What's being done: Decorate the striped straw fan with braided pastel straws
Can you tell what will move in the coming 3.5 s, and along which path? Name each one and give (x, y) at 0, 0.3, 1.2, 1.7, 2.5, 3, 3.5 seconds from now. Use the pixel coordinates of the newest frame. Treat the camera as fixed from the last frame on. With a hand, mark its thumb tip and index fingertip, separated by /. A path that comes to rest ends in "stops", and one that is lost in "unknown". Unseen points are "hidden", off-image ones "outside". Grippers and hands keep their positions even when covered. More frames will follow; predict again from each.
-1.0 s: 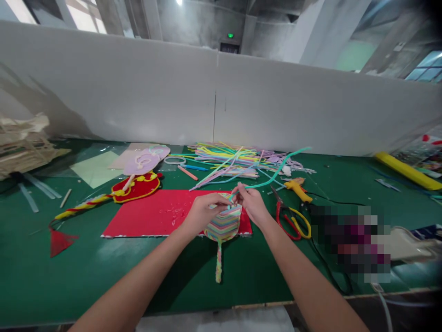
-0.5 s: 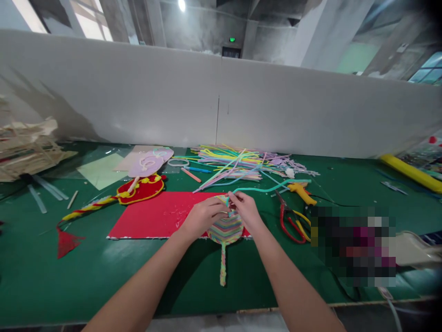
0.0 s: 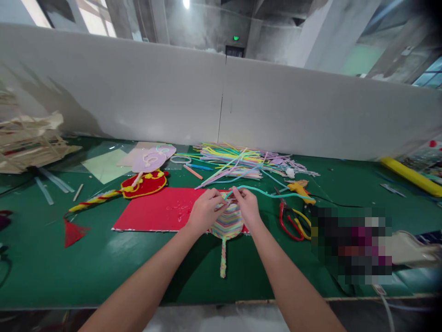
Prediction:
teal fuzzy straw: (271, 196) (264, 201) (274, 226) (275, 228) (274, 232) (230, 253) (227, 258)
left hand: (227, 204)/(226, 206) (222, 199)/(222, 200) (221, 196)/(219, 193) (221, 196)/(220, 194) (220, 196)/(223, 194) (219, 199)/(224, 197) (221, 199)/(224, 202)
right hand: (234, 188)/(231, 191) (235, 187)/(231, 189) (234, 190)/(236, 192) (234, 190)/(235, 192) (235, 190)/(236, 191) (229, 197)/(228, 200) (227, 201)/(227, 203)

